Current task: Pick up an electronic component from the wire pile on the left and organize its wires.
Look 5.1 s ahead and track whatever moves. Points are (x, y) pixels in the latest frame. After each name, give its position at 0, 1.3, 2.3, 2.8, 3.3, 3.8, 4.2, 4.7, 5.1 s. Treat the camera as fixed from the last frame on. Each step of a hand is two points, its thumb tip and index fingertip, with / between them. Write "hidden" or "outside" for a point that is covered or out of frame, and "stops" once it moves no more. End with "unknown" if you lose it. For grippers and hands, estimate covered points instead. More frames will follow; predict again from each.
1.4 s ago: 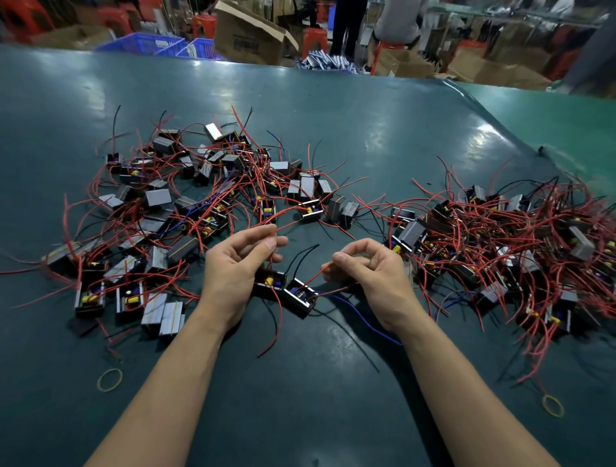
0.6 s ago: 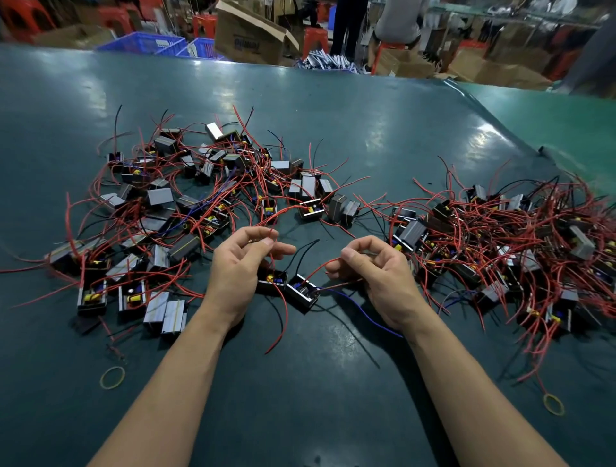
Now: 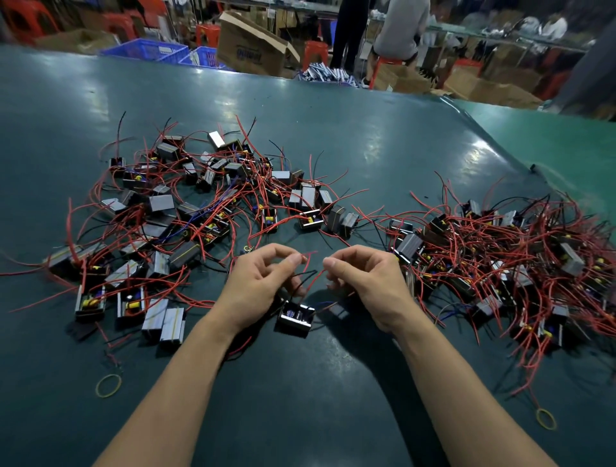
joined black components with red, black and blue wires: (295, 316) (290, 325) stops
left hand: (299, 259)/(302, 262) (311, 277)/(315, 274) (309, 277)/(315, 273) (309, 279)/(315, 276) (308, 284)/(315, 281) (306, 280)/(311, 278) (309, 280)/(314, 278) (302, 272)/(309, 268) (309, 275)/(313, 271)
right hand: (324, 263)/(328, 265) (327, 267)/(326, 272) (320, 275)/(322, 276) (323, 272)/(324, 274) (319, 277)/(319, 283) (329, 282)/(324, 268) (320, 277)/(321, 278) (310, 259)/(310, 276) (323, 266)/(329, 274)

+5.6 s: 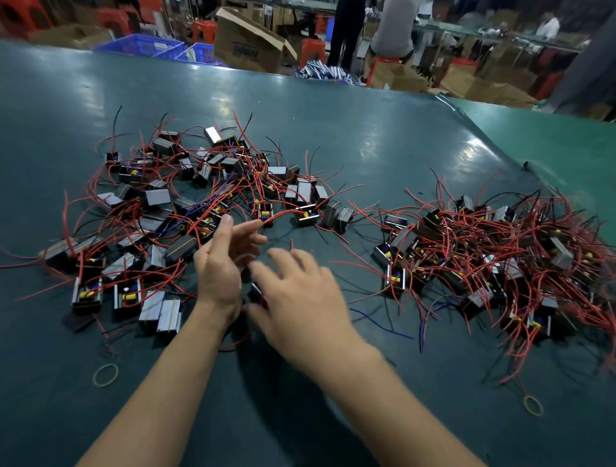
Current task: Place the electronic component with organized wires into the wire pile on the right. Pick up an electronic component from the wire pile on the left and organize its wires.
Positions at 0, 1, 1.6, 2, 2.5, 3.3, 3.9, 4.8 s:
joined black components with red, black and blue wires: (256, 293) hidden (424, 233) stops
silver heatsink component with red and black wires: (181, 249) (181, 249) (244, 202) (294, 165) (372, 240) (369, 249) (353, 251) (349, 267)
silver heatsink component with yellow part and red wires: (264, 212) (264, 212) (264, 212) (264, 212) (264, 212) (288, 269) (273, 251) (280, 231)
left hand: (223, 217)/(259, 226) (285, 257)/(279, 250) unknown
right hand: (247, 300)/(257, 268) (420, 218)/(424, 202) unknown

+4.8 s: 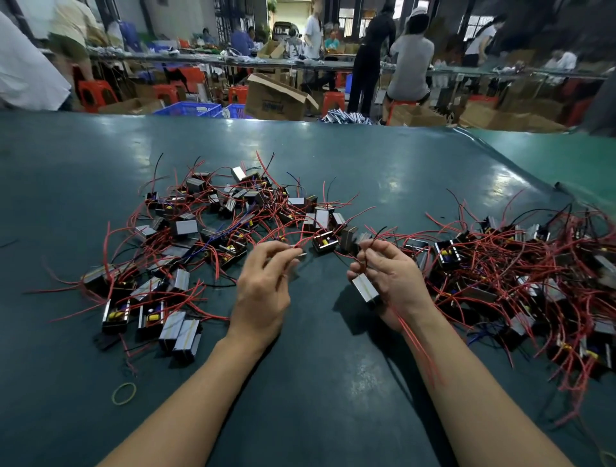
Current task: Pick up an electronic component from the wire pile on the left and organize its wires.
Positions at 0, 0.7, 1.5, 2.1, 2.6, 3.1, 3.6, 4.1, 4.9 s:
silver heatsink component with red and black wires: (367, 289) (365, 294) (343, 308) (329, 316) (335, 323) (335, 332) (333, 335) (331, 344) (344, 367)
silver heatsink component with yellow part and red wires: (296, 254) (297, 268) (328, 316) (317, 321) (315, 321) (310, 323) (305, 321) (303, 327) (314, 339)
left hand: (290, 261)/(295, 250) (262, 239)/(269, 230) (312, 271)/(305, 268) (321, 276)/(320, 274) (324, 270)/(327, 270) (328, 278)/(330, 271) (323, 270)/(332, 267) (308, 261)/(332, 269) (336, 287)/(325, 286)
right hand: (362, 251)/(359, 246) (355, 264)/(354, 264) (345, 266)/(349, 261) (336, 272)/(342, 265) (330, 272)/(334, 271) (331, 274)/(330, 273) (336, 267)/(331, 267) (338, 260)/(333, 264) (326, 273)/(325, 271)

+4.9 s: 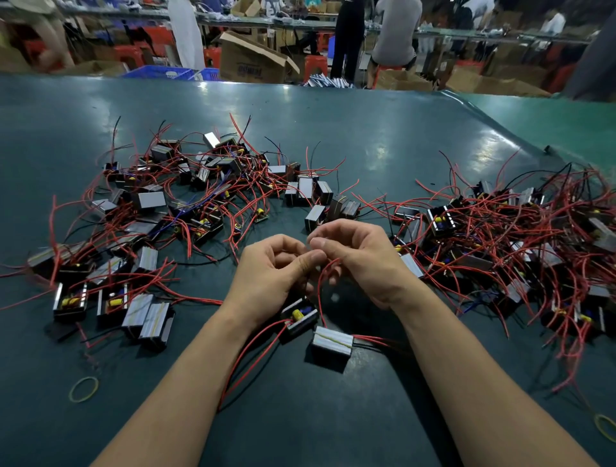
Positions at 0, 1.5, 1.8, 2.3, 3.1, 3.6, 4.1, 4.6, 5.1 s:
silver heatsink component with red and black wires: (332, 343) (315, 328) (316, 320) (313, 317) (309, 315) (308, 313) (304, 319) stops
silver heatsink component with yellow part and red wires: (299, 315) (298, 304) (298, 299) (296, 297) (292, 297) (290, 295) hidden hidden hidden
left hand: (322, 259)/(310, 259) (317, 254)/(317, 262) (313, 247)/(312, 257) (308, 243)/(313, 246) (311, 239)/(316, 237) (304, 239)/(309, 242) (310, 247)/(315, 247) (316, 252)/(324, 248) (309, 250)/(318, 249)
right hand: (311, 244)/(310, 241) (328, 228)/(329, 239) (331, 224)/(332, 239) (331, 225)/(325, 234) (323, 227)/(324, 229) (325, 229)/(326, 229) (322, 233)/(319, 229) (324, 239)/(330, 255) (325, 243)/(324, 227)

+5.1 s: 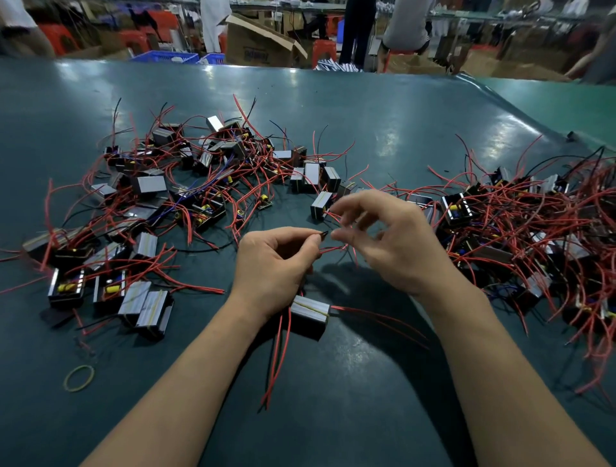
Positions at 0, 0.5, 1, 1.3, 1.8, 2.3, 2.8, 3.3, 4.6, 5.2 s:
silver heatsink component with red and black wires: (310, 311) (309, 313) (310, 315) (309, 311) (309, 310) (311, 314) (312, 303) (327, 296) (311, 286) (311, 287)
silver heatsink component with yellow part and red wires: hidden hidden hidden hidden hidden hidden (292, 283) (305, 286) hidden hidden
left hand: (316, 238)/(325, 237) (321, 242)/(328, 239) (323, 244)/(330, 241) (316, 239)/(326, 235) (318, 238)/(325, 240) (323, 240)/(330, 237) (305, 225)/(309, 223) (315, 233)/(325, 227) (307, 225)/(314, 222) (313, 228)/(316, 229)
right hand: (332, 231)/(331, 214) (333, 233)/(334, 244) (332, 228)/(336, 254) (316, 231)/(331, 242) (340, 237)/(325, 225) (329, 223)/(344, 243) (324, 219)/(326, 247) (324, 226)/(324, 233) (329, 224)/(329, 232) (327, 220)/(333, 224)

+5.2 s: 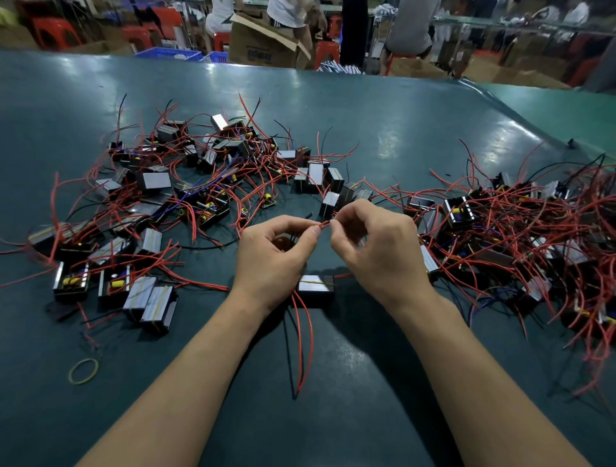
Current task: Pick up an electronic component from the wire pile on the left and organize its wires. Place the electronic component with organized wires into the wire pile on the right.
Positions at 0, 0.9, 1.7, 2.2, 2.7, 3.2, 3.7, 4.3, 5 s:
silver heatsink component with red and black wires: (315, 286) (318, 296) (317, 295) (313, 293) (314, 290) (331, 285) (301, 270) (477, 196) (485, 193)
silver heatsink component with yellow part and red wires: hidden hidden hidden hidden hidden (307, 271) (290, 263) (489, 176) hidden
left hand: (317, 228)/(321, 229) (324, 241)/(330, 239) (323, 238)/(329, 236) (317, 236)/(322, 234) (317, 235)/(322, 234) (312, 216)/(318, 204) (235, 196)/(265, 210) (242, 194)/(270, 208) (262, 198)/(282, 211)
right hand: (332, 220)/(337, 224) (339, 226)/(340, 245) (335, 230)/(344, 245) (325, 222)/(337, 245) (332, 230)/(329, 226) (362, 198)/(350, 223) (275, 263)/(284, 236) (481, 198)/(514, 178) (417, 205)/(415, 195)

